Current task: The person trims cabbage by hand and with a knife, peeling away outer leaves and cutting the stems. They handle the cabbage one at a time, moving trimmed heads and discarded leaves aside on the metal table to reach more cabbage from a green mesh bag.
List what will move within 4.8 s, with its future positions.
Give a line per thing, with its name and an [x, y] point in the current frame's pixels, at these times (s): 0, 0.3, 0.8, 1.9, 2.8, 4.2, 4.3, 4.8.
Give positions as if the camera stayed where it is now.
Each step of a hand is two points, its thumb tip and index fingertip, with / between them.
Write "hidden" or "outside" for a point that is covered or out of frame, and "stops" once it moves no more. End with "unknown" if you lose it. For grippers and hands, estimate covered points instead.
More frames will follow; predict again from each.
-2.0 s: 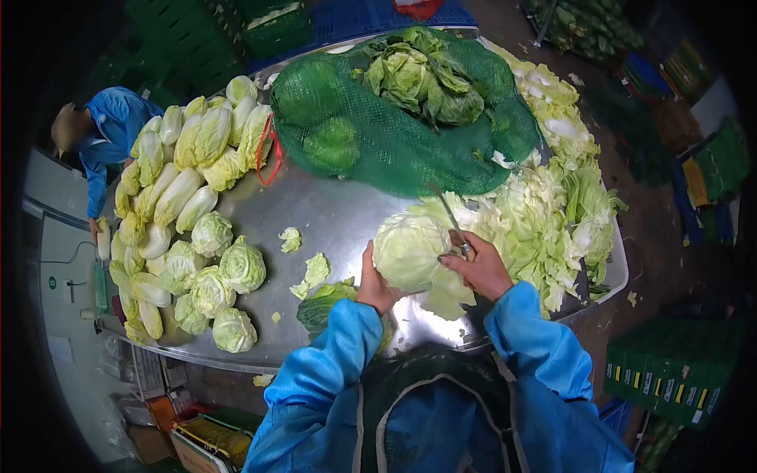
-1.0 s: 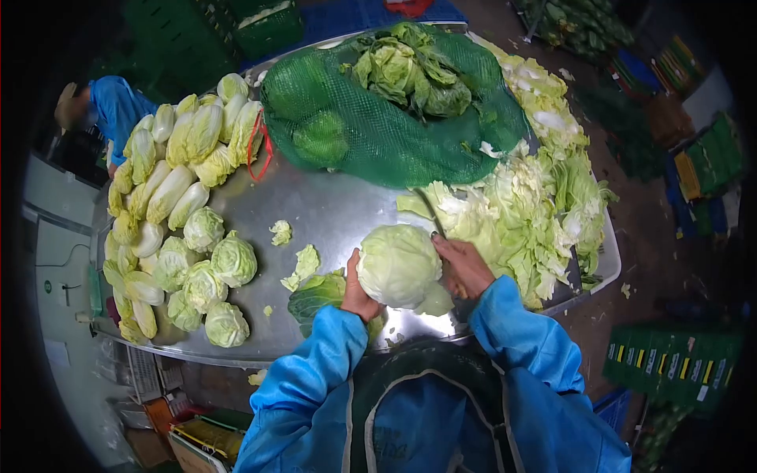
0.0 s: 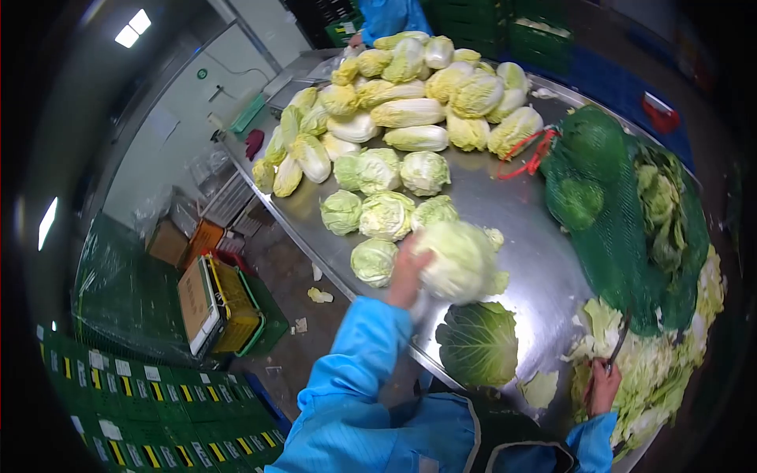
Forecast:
pale trimmed cabbage: [455, 260] [319, 230] [326, 245] stops
knife: [617, 345] [595, 364] [587, 355] [679, 398] hidden hidden hidden hidden
green cabbage with loose outer leaves: [656, 199] [656, 199] [656, 199] [645, 192] [604, 365] [585, 397] [584, 398] [577, 396]
heap of pale cabbage leaves: [633, 372] [633, 372] [633, 372] [690, 381] [671, 402] stops
left hand: [431, 254]/[426, 234] [308, 229]/[295, 229] [311, 244]/[300, 242] [661, 185]/[642, 158] [613, 361]/[621, 338] [572, 428]/[602, 383] [572, 427]/[599, 382] [573, 421]/[602, 381]
right hand: [597, 362]/[595, 363] [578, 381]/[575, 383] [567, 371]/[567, 372] [665, 401]/[664, 403] [644, 369]/[648, 362] [576, 440]/[585, 436] [575, 441]/[584, 437] [572, 426]/[585, 418]

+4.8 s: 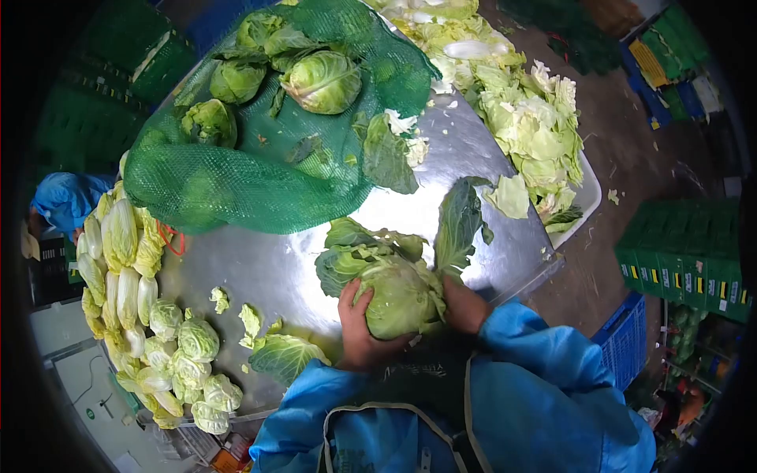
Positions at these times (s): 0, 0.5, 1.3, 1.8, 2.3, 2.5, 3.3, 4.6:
knife: hidden [468, 208] [421, 238] [387, 259] [371, 272] [366, 269] [360, 257] [354, 256]
green cabbage with loose outer leaves: [396, 297] [388, 298] [397, 295] [367, 315] [359, 306] [357, 306] [358, 297] [358, 295]
cabbage stem with dark outer leaves: [457, 236] [460, 188] stops
left hand: [410, 333]/[370, 290] [396, 336]/[358, 290] [409, 328]/[373, 280] [369, 351]/[326, 317] [296, 345]/[265, 326] [199, 394]/[184, 397] [168, 397]/[163, 395] [166, 395]/[157, 394]
right hand: [443, 305]/[445, 283] [468, 251]/[469, 232] [433, 309]/[440, 287] [397, 296]/[391, 277] [373, 309]/[378, 269] [371, 308]/[373, 265] [358, 298]/[374, 251] [356, 297]/[371, 249]

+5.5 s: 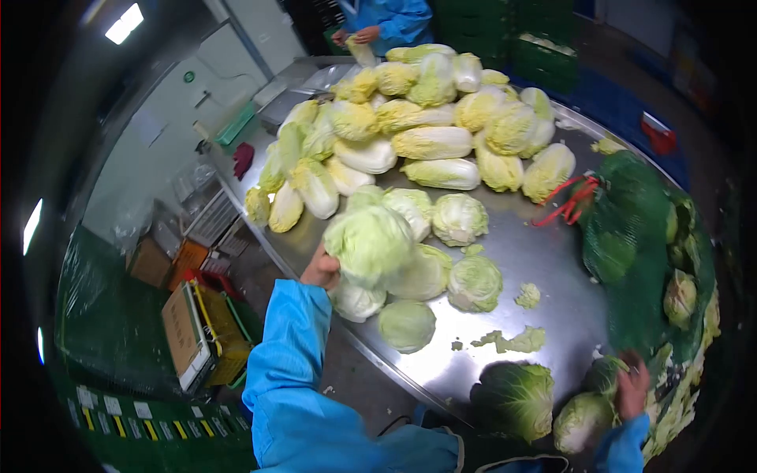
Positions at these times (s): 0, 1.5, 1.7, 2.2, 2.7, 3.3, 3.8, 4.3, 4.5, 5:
knife: hidden [593, 335] [634, 335] [563, 372] [551, 372] [556, 366] [600, 362] [585, 370] hidden hidden
light green round cabbage: [369, 245] [540, 364] [538, 392] [542, 383] [530, 382] [531, 388] [529, 395] [529, 398] [528, 395] [485, 343]
left hand: [339, 259]/[358, 222] [540, 376]/[555, 359] [531, 366]/[550, 363] [534, 402]/[545, 329] [523, 404]/[539, 325] [532, 401]/[544, 332] [531, 413]/[553, 336] [527, 419]/[557, 338] [522, 418]/[551, 335] [559, 408]/[568, 324]
right hand: [618, 377]/[630, 351] [588, 376]/[601, 351] [636, 349]/[629, 336] [563, 405]/[580, 373] [554, 392]/[571, 361] [559, 397]/[566, 381] [584, 371]/[591, 355] [574, 373]/[577, 369] [579, 379]/[584, 362] [565, 377]/[567, 374]

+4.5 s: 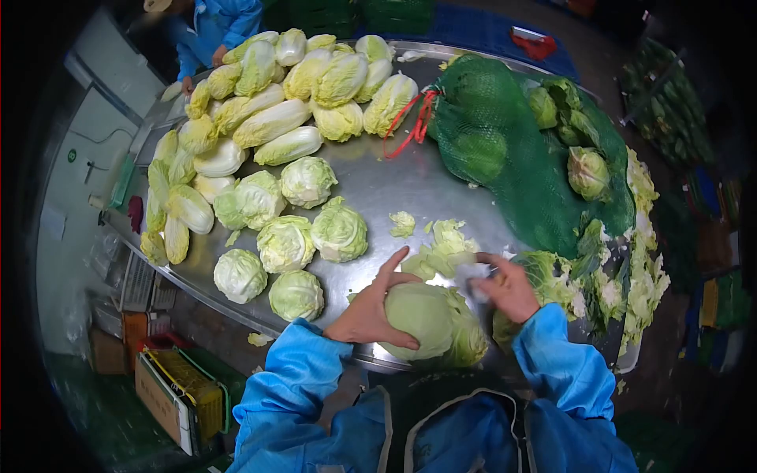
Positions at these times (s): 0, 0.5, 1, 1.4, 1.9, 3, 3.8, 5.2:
knife: hidden hidden hidden [556, 287] [557, 278] [568, 303] hidden [572, 305]
green cabbage with loose outer leaves: [509, 329] [509, 329] [509, 329] [520, 323] [524, 320] [519, 317] [535, 292] [538, 310]
light green round cabbage: [419, 320] [340, 283] [263, 240] [216, 210] [205, 250] [212, 248] stops
large dark green cabbage leaf: [464, 341] [464, 341] [464, 341] [464, 341] [464, 341] [474, 312] [467, 284] [467, 284]
left hand: [416, 346]/[407, 251] [449, 324]/[426, 234] [488, 294]/[472, 210] [208, 217]/[173, 192] [201, 238]/[181, 245] [533, 327]/[519, 293] [545, 316]/[511, 302] [567, 318]/[539, 284]
right hand: [468, 286]/[469, 267] [460, 289]/[464, 286] [461, 285]/[463, 267] [533, 306]/[533, 302] [544, 296]/[543, 300] [556, 331]/[559, 316] [565, 289]/[555, 280] [580, 323]/[586, 300]

